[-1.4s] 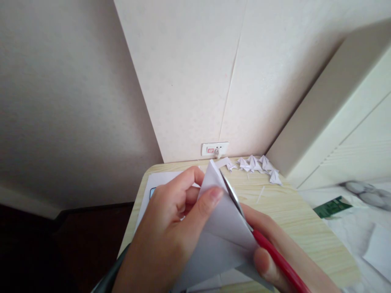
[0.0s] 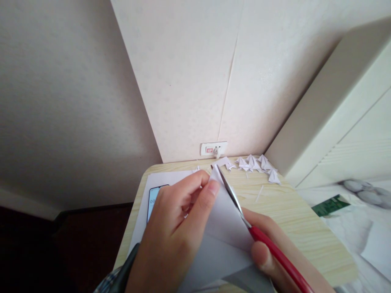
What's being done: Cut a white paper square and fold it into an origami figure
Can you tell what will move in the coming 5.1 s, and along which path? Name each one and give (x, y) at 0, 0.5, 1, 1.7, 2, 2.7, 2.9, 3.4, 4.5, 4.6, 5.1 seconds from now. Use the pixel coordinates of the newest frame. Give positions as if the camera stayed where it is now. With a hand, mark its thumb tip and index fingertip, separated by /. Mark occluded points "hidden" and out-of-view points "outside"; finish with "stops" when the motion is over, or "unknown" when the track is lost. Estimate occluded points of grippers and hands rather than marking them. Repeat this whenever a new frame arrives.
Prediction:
folded white paper sheet: (222, 236) (222, 236) (219, 236) (182, 209) (177, 205) (179, 158) (186, 160) (186, 173) (187, 181) (185, 182) (192, 154)
red-handled scissors: (252, 230) (249, 225) (247, 221) (245, 197) (241, 197) (227, 181) stops
left hand: (218, 179)/(212, 213) (219, 178)/(203, 214) (219, 176)/(206, 208) (178, 156)/(170, 183) (167, 154)/(163, 179) (155, 144)/(170, 153) (172, 157)/(175, 150) (175, 163)/(177, 150) (164, 143)/(163, 132) (162, 144)/(158, 130) (167, 152)/(171, 147)

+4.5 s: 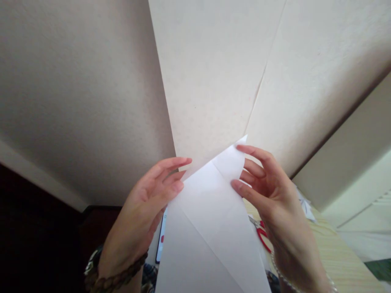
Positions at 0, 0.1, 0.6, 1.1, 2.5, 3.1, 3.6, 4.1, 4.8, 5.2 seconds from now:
folded white paper sheet: (211, 224) (208, 224) (216, 190) (232, 175) (225, 236) (214, 211) (214, 202) (215, 203) (192, 185) (195, 186)
left hand: (189, 177)/(189, 163) (187, 176)/(184, 161) (191, 184)/(196, 181) (215, 195)/(210, 168) (204, 193)/(210, 197) (193, 197)/(212, 197) (214, 205)/(187, 151) (218, 208)/(214, 186) (194, 185)/(185, 166) (194, 188)/(186, 161)
right hand: (229, 179)/(238, 148) (227, 180)/(236, 147) (225, 173)/(225, 167) (238, 168)/(236, 159) (246, 176)/(244, 184) (245, 167)/(243, 168) (233, 175)/(243, 168) (233, 177)/(245, 168) (214, 229)/(207, 180) (211, 220)/(197, 190)

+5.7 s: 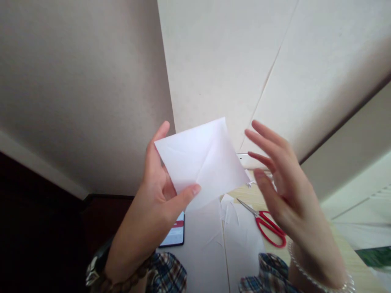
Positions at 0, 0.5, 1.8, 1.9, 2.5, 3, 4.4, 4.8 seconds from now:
folded white paper sheet: (202, 163) (217, 169) (215, 195) (215, 195) (214, 198) (210, 210) (206, 173) (204, 162)
left hand: (206, 184)/(164, 125) (193, 165)/(184, 140) (198, 171)/(198, 189) (199, 170)/(198, 189) (207, 179)/(207, 176) (211, 180)/(205, 193) (198, 176)/(185, 146) (196, 174)/(185, 143)
right hand: (257, 170)/(244, 136) (238, 170)/(248, 189) (234, 187)/(242, 204) (234, 188)/(241, 205) (233, 189)/(248, 209) (227, 197)/(244, 217) (226, 176)/(229, 185) (221, 178)/(222, 171)

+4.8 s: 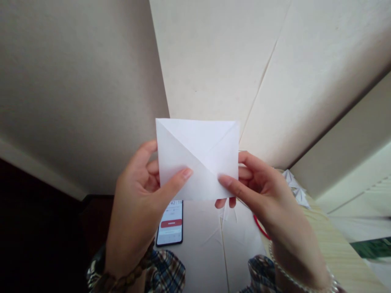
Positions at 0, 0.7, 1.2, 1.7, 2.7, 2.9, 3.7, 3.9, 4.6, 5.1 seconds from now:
folded white paper sheet: (199, 160) (182, 132) (164, 133) (160, 134) (132, 142) (128, 142) (134, 139) (135, 140) (132, 140) (136, 142)
red-handled scissors: (258, 220) hidden hidden (260, 216) (242, 217) (248, 215) (211, 223) (211, 221) (212, 220) (214, 217)
left hand: (191, 172)/(179, 141) (196, 162)/(190, 159) (197, 166)/(183, 166) (200, 169)/(189, 178) (186, 167)/(176, 183) (191, 170)/(176, 178) (203, 178)/(186, 179) (200, 177)/(185, 183) (203, 176)/(188, 184) (202, 174)/(193, 180)
right hand: (216, 176)/(217, 169) (205, 176)/(213, 180) (235, 198)/(235, 204) (267, 226)/(263, 220) (239, 234)/(223, 221) (259, 236)/(224, 222) (202, 252)/(198, 229) (201, 250)/(196, 228) (199, 245)/(200, 233) (207, 241)/(200, 227)

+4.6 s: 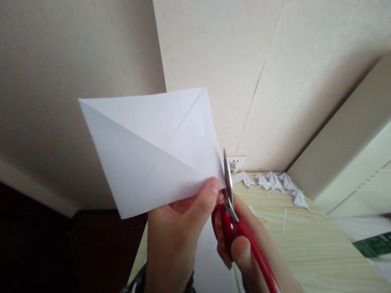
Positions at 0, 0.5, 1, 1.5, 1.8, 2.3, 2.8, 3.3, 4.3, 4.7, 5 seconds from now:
folded white paper sheet: (156, 150) (157, 151) (159, 153) (160, 156) (163, 156) (167, 161) (168, 160) (168, 160) (181, 158) (203, 168) (211, 171)
red-handled scissors: (232, 218) (234, 216) (234, 215) (234, 214) (235, 215) (235, 213) (236, 214) (237, 216) (245, 217) (261, 223) (261, 223)
left hand: (219, 180)/(207, 187) (217, 178)/(210, 184) (218, 178)/(211, 182) (220, 178)/(214, 190) (218, 183)/(210, 189) (218, 181)/(214, 200) (219, 185)/(210, 210) (219, 186)/(212, 206) (217, 195)/(220, 203) (230, 210)/(240, 212) (226, 198)/(218, 192)
right hand: (233, 235)/(219, 233) (237, 232)/(217, 228) (233, 232)/(221, 229) (229, 229)/(224, 228) (235, 229)/(222, 228) (231, 220)/(216, 223) (230, 226)/(225, 226) (230, 229)/(228, 230) (243, 215)/(243, 210) (251, 185)/(243, 186) (240, 186)/(250, 201)

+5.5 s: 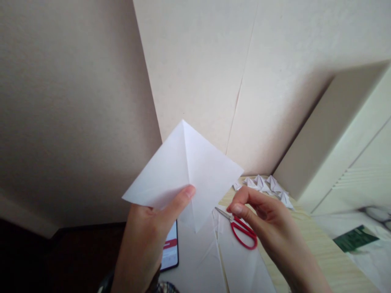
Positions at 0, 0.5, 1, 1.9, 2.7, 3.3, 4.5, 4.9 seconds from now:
folded white paper sheet: (186, 173) (190, 176) (194, 180) (204, 185) (209, 200) (201, 192) (199, 199) (203, 197)
left hand: (196, 183)/(180, 165) (200, 183)/(177, 161) (202, 189)/(180, 162) (181, 174)/(186, 174) (211, 195)/(208, 191) (205, 190)/(198, 185) (203, 185)/(202, 186) (194, 183)/(195, 183)
right hand: (225, 200)/(236, 218) (238, 196)/(231, 206) (218, 204)/(226, 215) (230, 201)/(237, 211) (246, 186)/(243, 194) (246, 194)/(237, 179) (218, 230)/(209, 189) (231, 224)/(207, 182)

